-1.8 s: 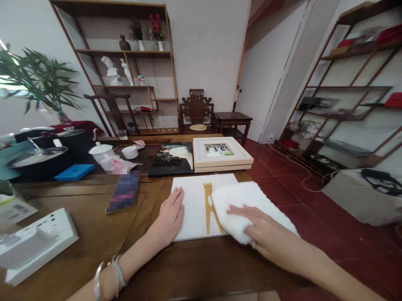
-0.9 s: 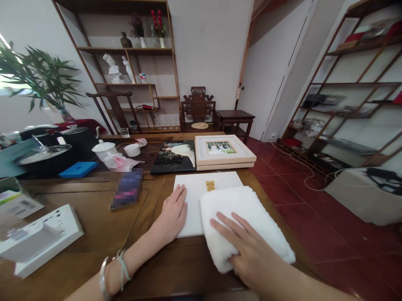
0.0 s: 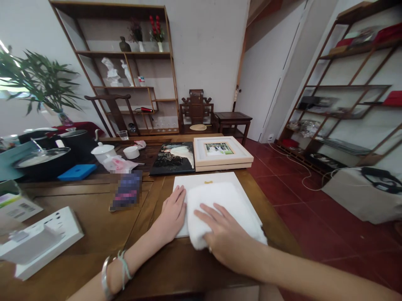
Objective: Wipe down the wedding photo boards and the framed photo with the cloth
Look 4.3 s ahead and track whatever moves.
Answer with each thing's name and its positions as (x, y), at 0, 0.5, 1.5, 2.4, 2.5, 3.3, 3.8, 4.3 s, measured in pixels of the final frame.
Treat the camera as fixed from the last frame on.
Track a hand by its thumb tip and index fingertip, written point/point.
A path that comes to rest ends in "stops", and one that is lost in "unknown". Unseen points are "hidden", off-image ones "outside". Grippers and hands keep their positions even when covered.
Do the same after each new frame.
white cloth: (222, 213) (214, 210) (216, 199) (232, 179) (245, 181) (235, 179) (258, 221) (234, 179)
left hand: (184, 203)/(188, 191) (180, 195)/(183, 186) (182, 196)/(186, 192) (185, 202)/(188, 193) unknown
right hand: (206, 241)/(206, 242) (196, 238)/(197, 239) (213, 222)/(207, 226) (235, 189)/(232, 195) (247, 194)/(242, 200) (234, 192)/(227, 197) (265, 254)/(253, 260) (235, 192)/(228, 195)

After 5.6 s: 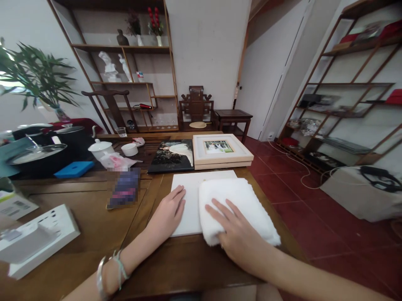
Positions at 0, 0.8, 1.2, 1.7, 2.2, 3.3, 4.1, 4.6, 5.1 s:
white cloth: (235, 210) (220, 213) (215, 188) (213, 220) (199, 177) (254, 207) (255, 211) (236, 182) (229, 209)
left hand: (184, 200)/(188, 192) (182, 199)/(188, 191) (183, 198)/(186, 190) (178, 191)/(181, 182) (183, 200)/(188, 192) stops
right hand: (218, 234)/(219, 239) (200, 242)/(202, 244) (205, 209)/(197, 207) (211, 260)/(209, 262) (196, 189)/(192, 194) (260, 229)/(247, 236) (261, 235)/(248, 242) (228, 193)/(219, 195) (223, 235)/(216, 240)

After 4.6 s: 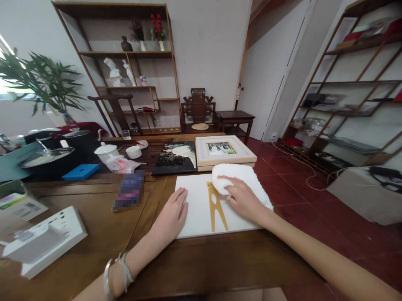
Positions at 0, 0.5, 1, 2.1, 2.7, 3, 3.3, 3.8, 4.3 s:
white cloth: (239, 184) (233, 211) (215, 195) (217, 190) (219, 177) (245, 193) (251, 204) (239, 185) (240, 184)
left hand: (187, 203)/(189, 192) (187, 203)/(190, 193) (185, 204)/(190, 194) (185, 199)/(190, 193) (187, 203)/(192, 197) (187, 204)/(191, 197) (188, 204)/(193, 197) (181, 194)/(178, 184) (173, 189)/(170, 180)
right hand: (232, 195)/(222, 197) (228, 238)/(220, 243) (201, 218)/(199, 219) (215, 210)/(209, 214) (220, 188)/(216, 194) (246, 211)/(241, 219) (254, 226)/(244, 232) (233, 204)/(225, 207) (234, 203)/(224, 204)

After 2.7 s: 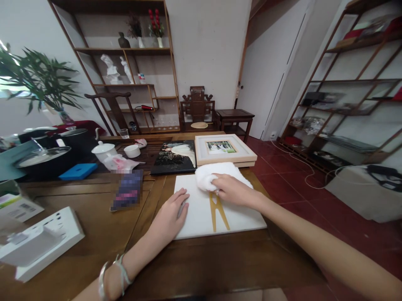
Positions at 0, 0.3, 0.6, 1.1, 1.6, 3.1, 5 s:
white cloth: (220, 176) (246, 192) (252, 204) (240, 185) (240, 184) (244, 204) (244, 204)
white wedding photo board with gold stand: (212, 203) (212, 203) (212, 203) (212, 203) (212, 203) (178, 155) (161, 133)
left hand: (187, 203)/(192, 197) (187, 204)/(191, 197) (188, 204)/(193, 197) (181, 194)/(178, 184) (173, 189)/(170, 180) (143, 179)/(131, 163) (164, 158)/(159, 160)
right hand: (221, 188)/(217, 193) (247, 211)/(242, 219) (255, 226)/(245, 232) (234, 203)/(226, 206) (235, 202)/(224, 203) (199, 161)/(198, 151) (182, 141)/(160, 132)

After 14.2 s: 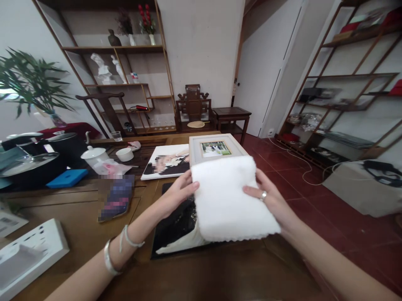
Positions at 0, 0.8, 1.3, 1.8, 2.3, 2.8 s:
white cloth: (231, 199) (245, 190) (243, 183) (250, 220) (243, 192) (241, 185)
left hand: (199, 182)/(202, 170) (188, 214)/(180, 191) (188, 211)/(184, 191) (183, 208)/(182, 190) (180, 207)/(181, 189) (175, 203)/(181, 189)
right hand: (245, 186)/(245, 169) (261, 203)/(263, 215) (247, 201)/(237, 203) (255, 244)/(251, 255) (247, 216)/(238, 221) (245, 205)/(234, 206)

